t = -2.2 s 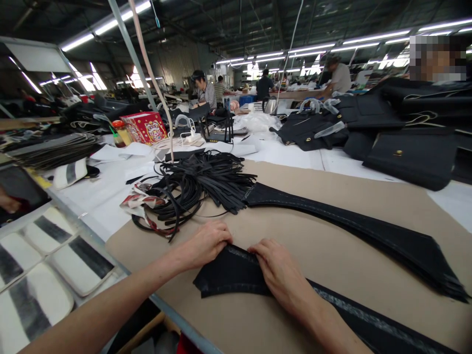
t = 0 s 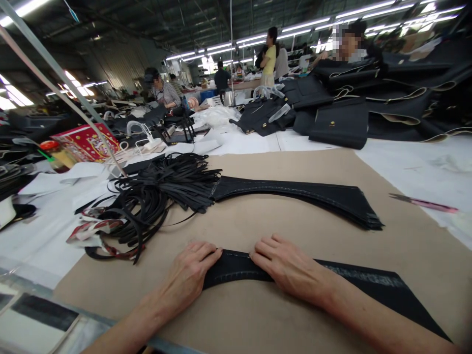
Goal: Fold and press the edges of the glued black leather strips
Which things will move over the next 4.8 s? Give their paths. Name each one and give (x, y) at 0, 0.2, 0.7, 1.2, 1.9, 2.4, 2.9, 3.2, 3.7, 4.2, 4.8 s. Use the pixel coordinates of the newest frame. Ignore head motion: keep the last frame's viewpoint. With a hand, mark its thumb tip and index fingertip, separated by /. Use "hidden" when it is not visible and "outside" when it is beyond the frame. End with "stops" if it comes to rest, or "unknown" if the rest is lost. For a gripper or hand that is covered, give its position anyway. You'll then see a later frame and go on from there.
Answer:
curved black leather strip: (271, 268) (271, 269) (275, 268) (277, 271) (279, 272) (278, 272) (282, 271) (286, 272) (287, 273) (289, 274) (295, 277)
left hand: (208, 260)/(223, 255) (213, 262)/(232, 251) (227, 259)/(244, 251) (238, 271)/(255, 259) (235, 271)/(256, 256) (235, 270)/(259, 260) (255, 268)/(274, 262) (270, 271)/(289, 264) (272, 274)/(292, 261) (277, 273)/(303, 262) (311, 272)/(327, 273)
right hand: (262, 261)/(257, 266) (262, 263)/(255, 266) (263, 264)/(257, 265) (276, 260)/(274, 260) (302, 259)/(299, 265) (311, 272)/(298, 272) (313, 278)/(300, 270) (316, 279)/(300, 270) (331, 269)/(312, 262) (343, 279)/(332, 278) (348, 285)/(335, 280)

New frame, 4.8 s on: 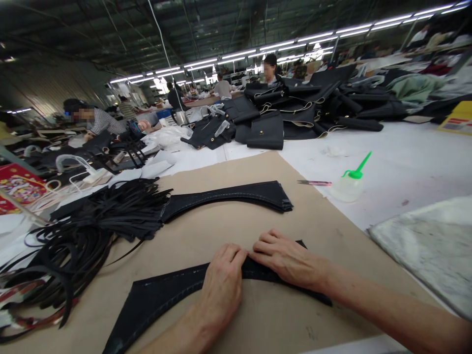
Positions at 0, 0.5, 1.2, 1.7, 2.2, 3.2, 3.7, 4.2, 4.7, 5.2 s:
left hand: (235, 262)/(249, 258) (240, 264)/(251, 253) (261, 252)/(265, 251) (261, 249)/(267, 252) (262, 247)/(268, 254) (261, 250)/(271, 257) (259, 265)/(272, 260) (262, 264)/(278, 251) (264, 264)/(281, 250) (269, 267)/(281, 251)
right hand: (259, 262)/(254, 261) (276, 249)/(267, 248) (275, 249)/(271, 249) (278, 249)/(276, 253) (278, 252)/(272, 251) (285, 253)/(273, 252) (288, 255)/(274, 255) (306, 253)/(286, 252) (331, 250)/(304, 241) (327, 254)/(299, 244)

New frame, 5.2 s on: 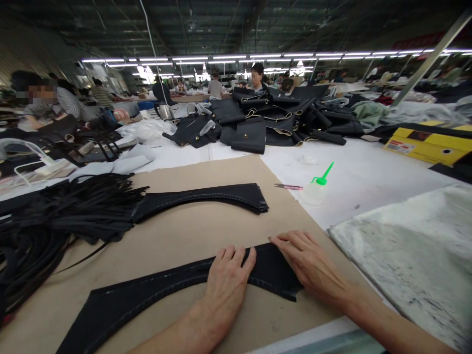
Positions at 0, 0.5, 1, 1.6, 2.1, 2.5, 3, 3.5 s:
curved black leather strip: (200, 272) (196, 273) (194, 276) (191, 280) (186, 278) (185, 246) (197, 193) (206, 193)
left hand: (242, 265)/(255, 250) (207, 263)/(220, 256) (215, 275)/(222, 258) (202, 284)/(217, 268) (98, 310)/(109, 292) (107, 268)/(115, 254) (145, 198)/(144, 182) (164, 202)/(168, 193)
right hand: (294, 252)/(271, 243) (272, 252)/(254, 244) (258, 262)/(236, 257) (271, 257)/(249, 250) (271, 256)/(272, 253) (274, 230)/(274, 225) (256, 182)/(251, 175) (255, 188)/(255, 180)

